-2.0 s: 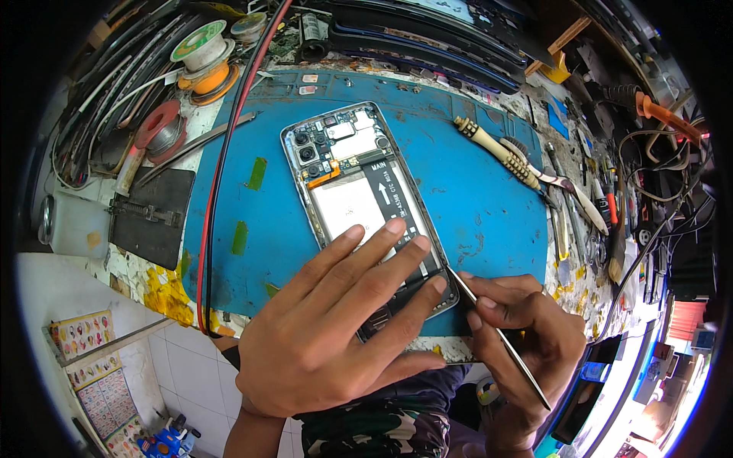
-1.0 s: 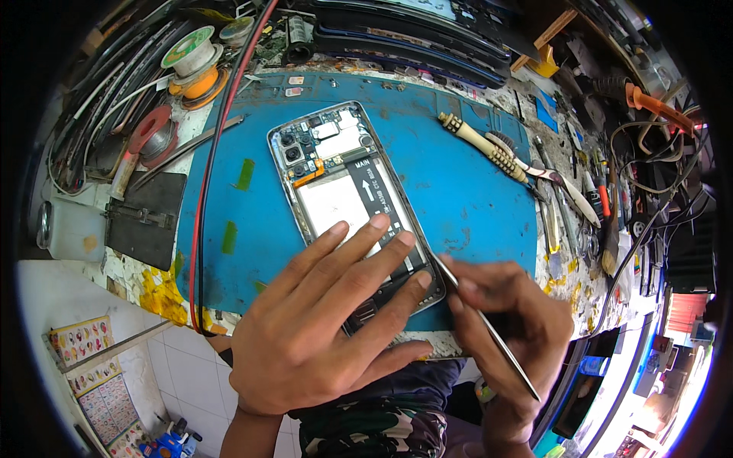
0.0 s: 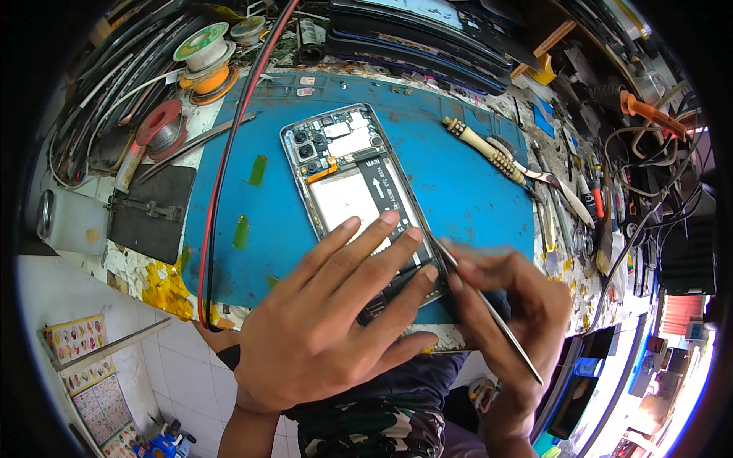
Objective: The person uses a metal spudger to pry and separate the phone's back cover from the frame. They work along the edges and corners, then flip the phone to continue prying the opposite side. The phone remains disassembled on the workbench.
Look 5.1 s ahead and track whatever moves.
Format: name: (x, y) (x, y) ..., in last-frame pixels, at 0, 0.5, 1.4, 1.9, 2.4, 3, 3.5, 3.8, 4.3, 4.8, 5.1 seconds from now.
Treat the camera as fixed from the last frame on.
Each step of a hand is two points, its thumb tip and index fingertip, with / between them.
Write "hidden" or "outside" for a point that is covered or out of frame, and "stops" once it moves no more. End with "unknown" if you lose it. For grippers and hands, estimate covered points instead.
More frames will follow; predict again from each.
flat metal tweezers (pry tool): (487, 308) (487, 305) (484, 291) (481, 289) (490, 319) (478, 278) (480, 287) (496, 332) (495, 333) (494, 331) (471, 276)
left hand: (428, 340)/(426, 276) (428, 339)/(425, 273) (430, 336)/(425, 271) (430, 338)/(427, 271) (424, 331)/(420, 272) (422, 329)/(420, 271) (421, 327)/(422, 266) (421, 328)/(422, 268) (423, 330)/(423, 267) (423, 329)/(420, 268) (416, 328)/(413, 268)
right hand: (453, 291)/(463, 281) (456, 293)/(461, 284) (449, 271)/(458, 266) (444, 265)/(453, 256) (450, 285)/(458, 279) (440, 255)/(450, 241) (443, 270)/(452, 251) (461, 303)/(468, 297) (456, 307)/(466, 299) (456, 295)/(463, 295) (430, 243)/(442, 228)

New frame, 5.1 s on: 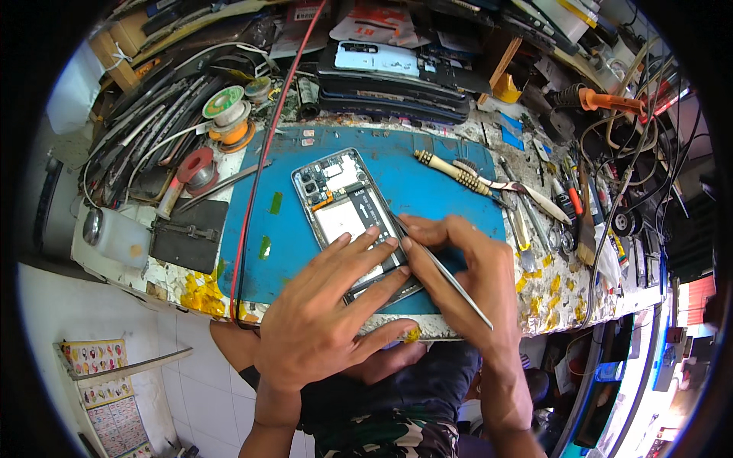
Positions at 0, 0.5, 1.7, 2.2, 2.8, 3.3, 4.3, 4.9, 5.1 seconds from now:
flat metal tweezers (pry tool): (447, 275) (467, 356) (547, 264) (562, 199) (585, 345) (527, 315) (474, 345) (561, 257) (547, 252)
cream ribbed-handle tool: (454, 173) (454, 173) (518, 232) (514, 240) stops
white toothbrush: (515, 187) (515, 187) (515, 187) (539, 181) (559, 215) (574, 247) (574, 247) hidden hidden
long dark metal tweezers: (225, 184) (225, 184) (225, 184) (225, 184) (225, 184) (229, 182) (420, 320) (543, 211) hidden
left hand: (408, 324)/(399, 272) (369, 319)/(375, 311) (371, 307)/(372, 295) (378, 305)/(374, 293) (373, 410)/(362, 398) (211, 212)/(202, 189) (380, 349)/(368, 328) (399, 392)/(380, 360) (358, 386)/(343, 359)
right hand: (410, 250)/(419, 239) (422, 358)/(428, 347) (519, 255)/(531, 245) (538, 190)/(541, 175) (593, 305)/(542, 277) (541, 307)/(483, 294) (433, 347)/(442, 319) (548, 229)/(559, 223) (516, 236)/(548, 213)

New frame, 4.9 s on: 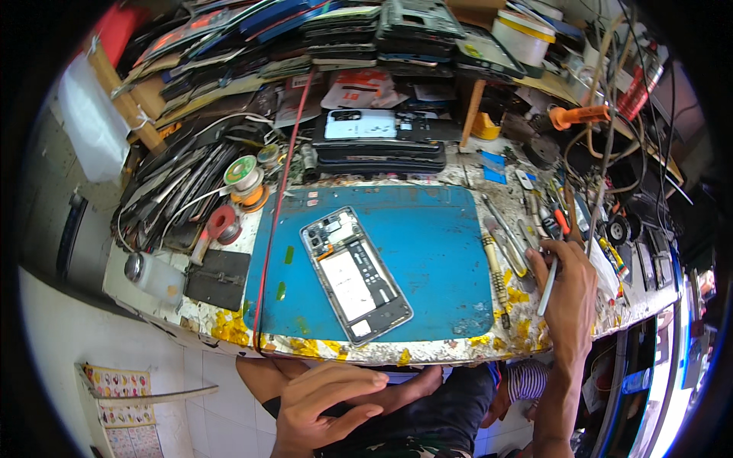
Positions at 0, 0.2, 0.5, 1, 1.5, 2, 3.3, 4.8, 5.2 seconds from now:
opened smartphone: (355, 275) (355, 275) (355, 275) (355, 275) (376, 269) (368, 279) (357, 273) stops
flat metal tweezers (pry tool): (551, 278) (534, 276) (530, 289) (420, 345) (450, 310) (467, 310) (474, 344) (442, 331) (446, 328)
cream ribbed-handle tool: (496, 273) (496, 273) (505, 257) (509, 271) stops
silver and yellow utility knife: (510, 250) (510, 250) (514, 232) (528, 262) (528, 262) (528, 262) hidden hidden hidden
left hand: (392, 407)/(376, 381) (357, 402)/(343, 378) (344, 395)/(327, 372) (353, 355)/(311, 300) (322, 344)/(319, 308) (324, 359)/(316, 352) (401, 372)/(380, 305) (400, 349)/(391, 312) (401, 349)/(394, 313)
right hand: (534, 254)/(546, 246) (502, 265)/(532, 239) (517, 267)/(531, 257) (377, 353)/(417, 336) (407, 328)/(440, 302) (421, 345)/(458, 314) (444, 338)/(453, 310) (414, 317)/(420, 304) (415, 307)/(424, 300)

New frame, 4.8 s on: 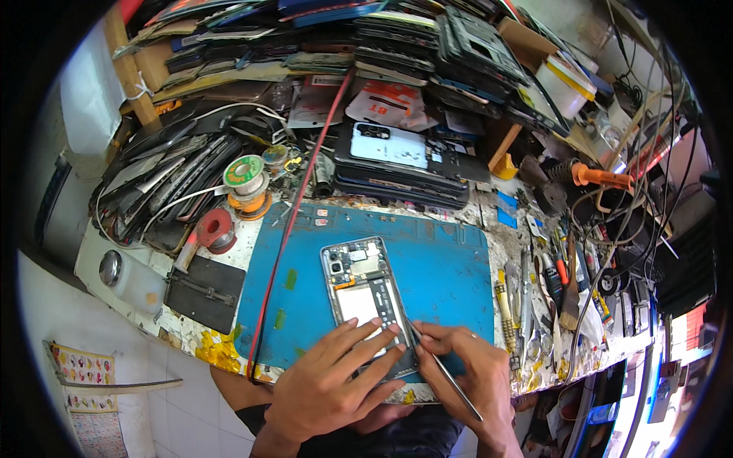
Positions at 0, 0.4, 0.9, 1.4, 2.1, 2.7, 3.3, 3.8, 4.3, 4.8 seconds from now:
flat metal tweezers (pry tool): (447, 372) (450, 369) (446, 349) (441, 344) (445, 332) (436, 334) (431, 333) (437, 327) (440, 336) (452, 381)
right hand: (419, 356)/(427, 344) (420, 346)/(430, 339) (421, 334)/(429, 327) (420, 332)/(428, 326) (423, 323)/(431, 321) (414, 323)/(423, 315) (411, 321)/(419, 314) (412, 316)/(420, 305) (411, 315)/(419, 303) (426, 360)/(435, 357)

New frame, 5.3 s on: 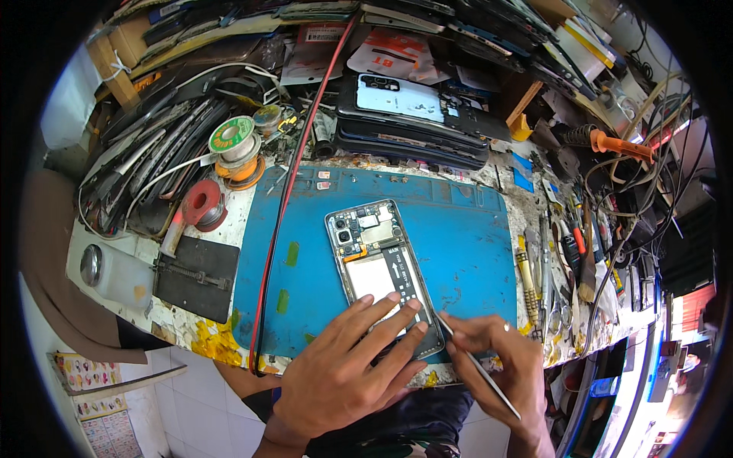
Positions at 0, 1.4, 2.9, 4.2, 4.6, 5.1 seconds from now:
flat metal tweezers (pry tool): (480, 369) (484, 365) (473, 370) (474, 312) (471, 288) (480, 314)
left hand: (418, 365)/(415, 329) (414, 362)/(417, 324) (433, 394)/(415, 333) (432, 384)/(418, 330) (433, 382)/(419, 330) (433, 379)/(420, 328)
right hand: (449, 348)/(458, 341) (450, 348)/(460, 342) (446, 355)/(459, 351) (432, 291)/(465, 292) (428, 276)/(461, 280) (433, 280)/(463, 287)

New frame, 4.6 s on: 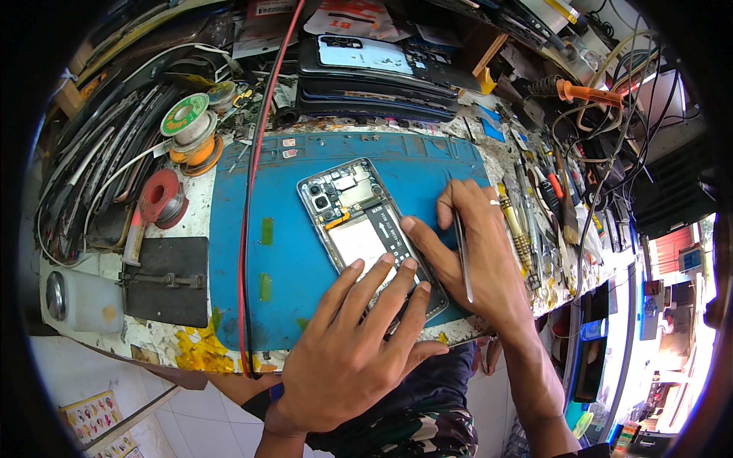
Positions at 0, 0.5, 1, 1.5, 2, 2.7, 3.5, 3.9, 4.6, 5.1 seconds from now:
flat metal tweezers (pry tool): (462, 240) (476, 266) (467, 258) (457, 241) (454, 244) (495, 311) (495, 362) (526, 378) (500, 405) (521, 264)
left hand: (440, 346)/(416, 294) (440, 342)/(416, 291) (441, 345)/(421, 291) (440, 346)/(422, 290) (440, 341)/(418, 286) (415, 333)/(412, 281) (408, 395)/(421, 387) (437, 430)/(450, 410) (432, 410)/(426, 400) (431, 346)/(424, 287)
right hand: (415, 235)/(449, 234) (421, 239)/(453, 241) (417, 237)/(446, 239) (410, 222)/(439, 223) (409, 222)/(437, 224) (443, 321)/(481, 307) (525, 304)/(495, 382) (567, 337)/(486, 383) (466, 425)/(474, 410) (478, 282)/(471, 272)

